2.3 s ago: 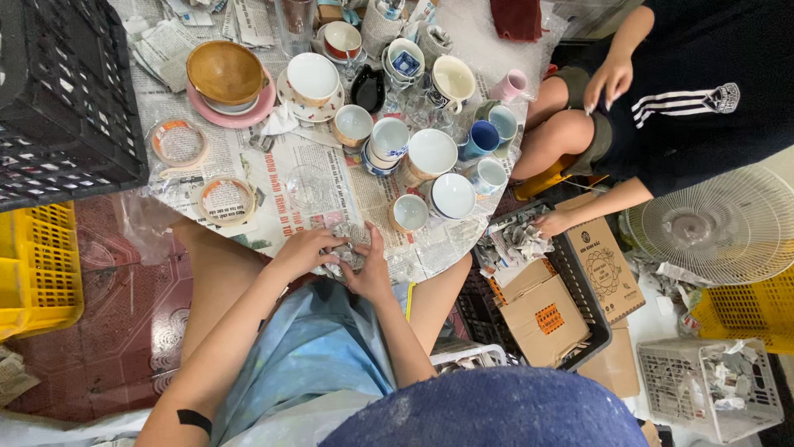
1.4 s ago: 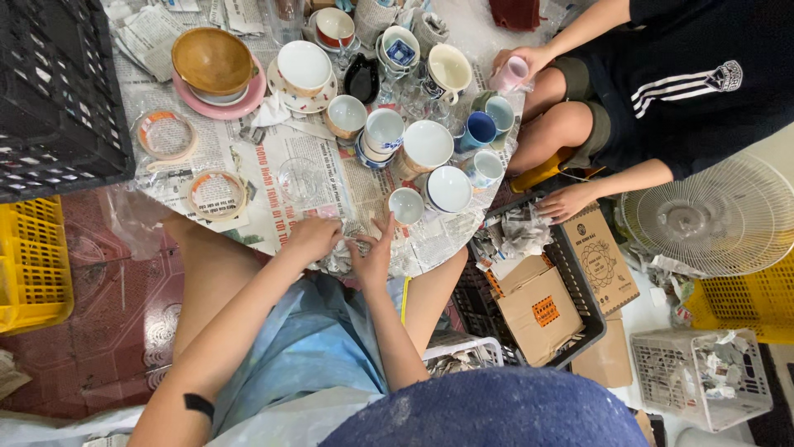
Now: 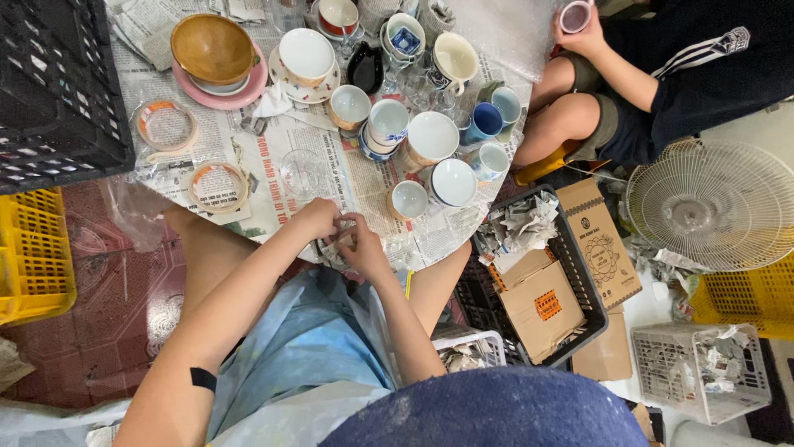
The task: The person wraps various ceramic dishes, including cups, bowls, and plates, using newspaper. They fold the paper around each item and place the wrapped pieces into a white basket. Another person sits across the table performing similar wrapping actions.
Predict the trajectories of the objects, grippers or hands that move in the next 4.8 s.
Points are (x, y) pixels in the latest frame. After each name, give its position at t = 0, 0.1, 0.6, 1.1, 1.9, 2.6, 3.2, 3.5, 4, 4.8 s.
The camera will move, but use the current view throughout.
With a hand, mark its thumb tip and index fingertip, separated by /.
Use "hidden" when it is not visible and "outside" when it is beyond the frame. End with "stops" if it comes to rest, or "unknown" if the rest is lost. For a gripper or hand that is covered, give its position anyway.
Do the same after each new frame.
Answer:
masking tape roll: (218, 187) (218, 187) (218, 187) (218, 187) (218, 187) (218, 187) (213, 190) (255, 221) (253, 231) (182, 238)
left hand: (332, 231)/(333, 227) (334, 230)/(334, 231) (331, 246)/(331, 215) (328, 249)/(328, 218) (326, 253)/(318, 217) (327, 258)/(328, 225) (237, 212)/(227, 203) (262, 254)/(256, 240) (267, 250)/(265, 233) (175, 219)/(178, 209)
right hand: (340, 247)/(344, 218) (338, 245)/(347, 216) (336, 244)/(347, 209) (344, 242)/(353, 208) (358, 242)/(375, 226) (360, 241)/(364, 226) (337, 243)/(338, 230) (292, 230)/(299, 193) (283, 279)/(287, 270) (312, 282)/(324, 286)

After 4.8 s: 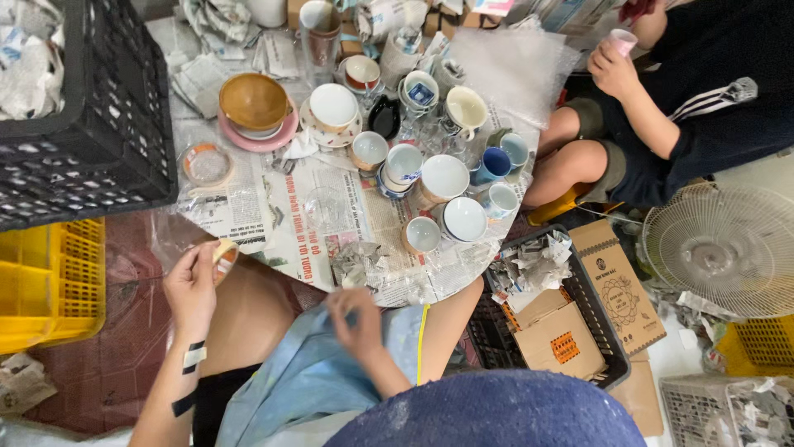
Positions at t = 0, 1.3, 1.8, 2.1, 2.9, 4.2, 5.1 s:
masking tape roll: (220, 258) (262, 212) stops
left hand: (215, 241)/(218, 232) (358, 284)/(361, 251) (356, 277)/(368, 253) (361, 271)/(366, 255) (363, 270)/(371, 250) (364, 271)/(369, 254) (363, 269)/(377, 250)
right hand: (332, 303)/(344, 307) (368, 263)/(387, 237) (376, 261)/(399, 239) (392, 259)/(410, 251) (370, 258)/(388, 233) (378, 261)/(382, 262) (424, 274)/(403, 269)

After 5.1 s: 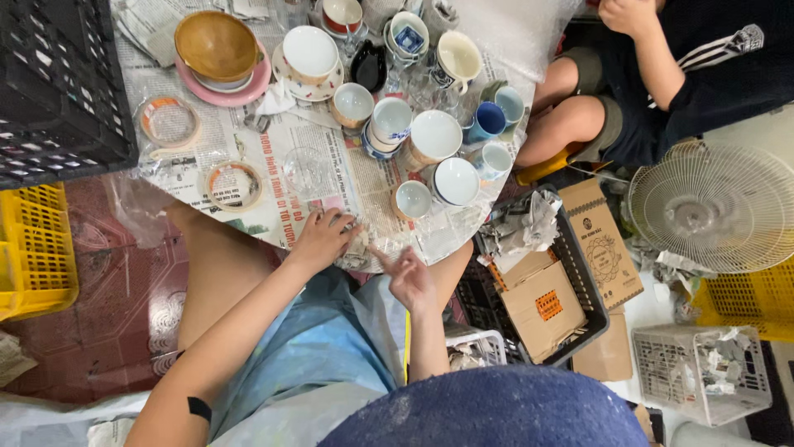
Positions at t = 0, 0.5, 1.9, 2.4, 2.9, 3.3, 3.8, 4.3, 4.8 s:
newspaper-wrapped bundle: (355, 243) (352, 246) (353, 247) (350, 241) (347, 245) (345, 243) (349, 232) (371, 212) (396, 89)
left hand: (346, 247)/(360, 227) (345, 249)/(359, 230) (346, 246)/(343, 221) (341, 244)/(332, 217) (339, 242)/(331, 221) (326, 236)/(315, 213) (325, 239)/(327, 229) (336, 222)/(339, 215) (362, 90)/(364, 83)
right hand: (410, 251)/(389, 247) (366, 266)/(368, 256) (359, 235)/(371, 247) (375, 236)/(379, 231) (363, 240)/(365, 229) (367, 237)/(371, 223) (370, 241)/(369, 229) (392, 217)/(393, 205) (422, 97)/(428, 90)

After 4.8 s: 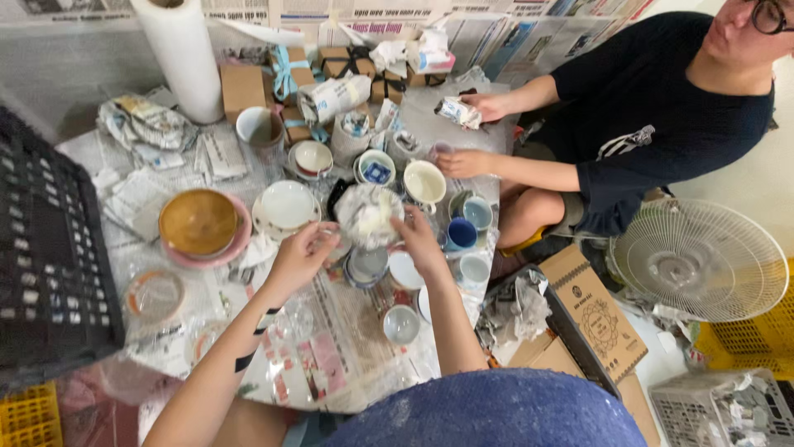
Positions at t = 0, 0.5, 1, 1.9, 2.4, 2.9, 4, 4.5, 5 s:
newspaper-wrapped bundle: (368, 215) (389, 134) (379, 118) stops
masking tape roll: (213, 344) (213, 344) (213, 344) (205, 332) (171, 343) (161, 345) stops
newspaper sheet: hidden hidden hidden hidden hidden hidden hidden outside (506, 403)
small tan teacup with white inside: (399, 324) (399, 324) (399, 324) (399, 324) (399, 324) (399, 321) (362, 308) stops
left hand: (334, 240)/(335, 230) (357, 181)/(351, 177) (260, 235)/(260, 227) (216, 366)/(189, 329) (225, 348)/(201, 325) (302, 348)/(281, 320) (449, 433)/(455, 426) outside (503, 426)/(499, 392)
right hand: (394, 220)/(399, 210) (397, 136)/(414, 136) (370, 172)/(385, 155) (283, 358)/(271, 334) (332, 361)/(327, 335) (382, 356)/(385, 340) outside outside (505, 428)/(517, 427)

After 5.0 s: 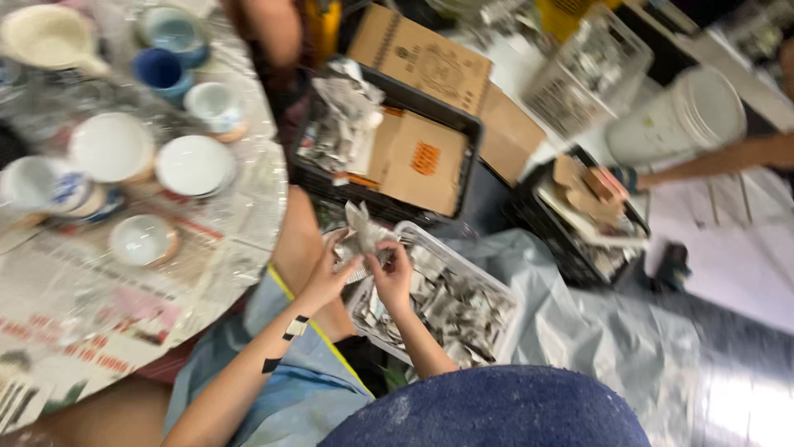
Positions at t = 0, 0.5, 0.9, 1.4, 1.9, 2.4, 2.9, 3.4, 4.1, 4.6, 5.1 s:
clear drinking glass: hidden (68, 326) (68, 326) (68, 326) (68, 326) (77, 329) (75, 338) (80, 325) (76, 368) (121, 356) (107, 374)
newspaper sheet: (359, 236) (167, 333) (122, 372) (128, 389) (58, 421) (50, 423) (39, 399) (53, 389) (53, 351) (44, 363) (30, 367)
left hand: (360, 258)/(348, 231) (204, 398)/(160, 369) (103, 433)/(77, 427) (144, 422)/(107, 417) outside (97, 398)/(67, 389) (130, 374)/(71, 359) (141, 348)/(58, 340) (146, 319)/(103, 296) (113, 396)/(46, 384) (111, 417)/(29, 401)
right hand: (370, 257)/(380, 249) (196, 366)/(193, 322) (231, 326)/(228, 313) (210, 342)/(205, 333) (137, 318)/(95, 308) (114, 340)/(99, 337) (86, 375)/(111, 328) (69, 349)/(78, 334) (97, 374)/(72, 328) (141, 347)/(117, 314) (131, 375)/(104, 346)

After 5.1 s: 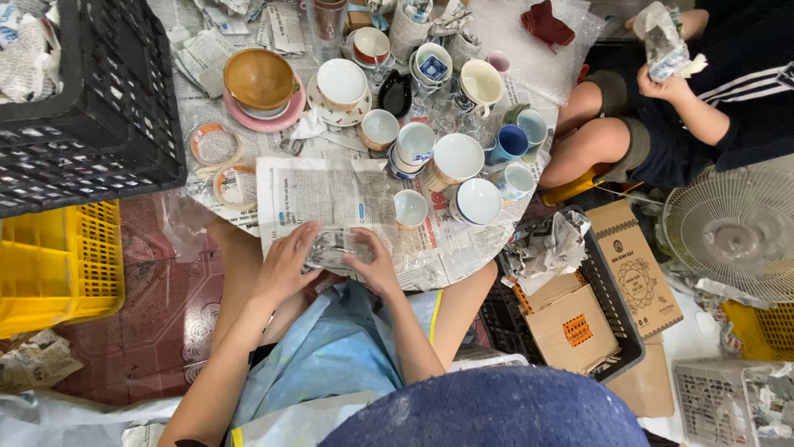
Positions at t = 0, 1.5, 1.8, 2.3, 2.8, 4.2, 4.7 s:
clear drinking glass: (335, 247) (336, 246) (329, 249) (332, 253) (340, 242) (349, 237) (342, 238)
left hand: (318, 272)/(316, 225) (327, 267)/(332, 223) (321, 280)/(314, 227) (323, 271)/(328, 226) (328, 263)/(335, 225) (329, 245)/(352, 230) (337, 259)/(353, 225)
right hand: (347, 260)/(354, 232) (350, 266)/(349, 224) (352, 267)/(343, 231) (341, 270)/(342, 231) (343, 258)/(353, 222) (358, 231)/(358, 222) (351, 261)/(358, 232)

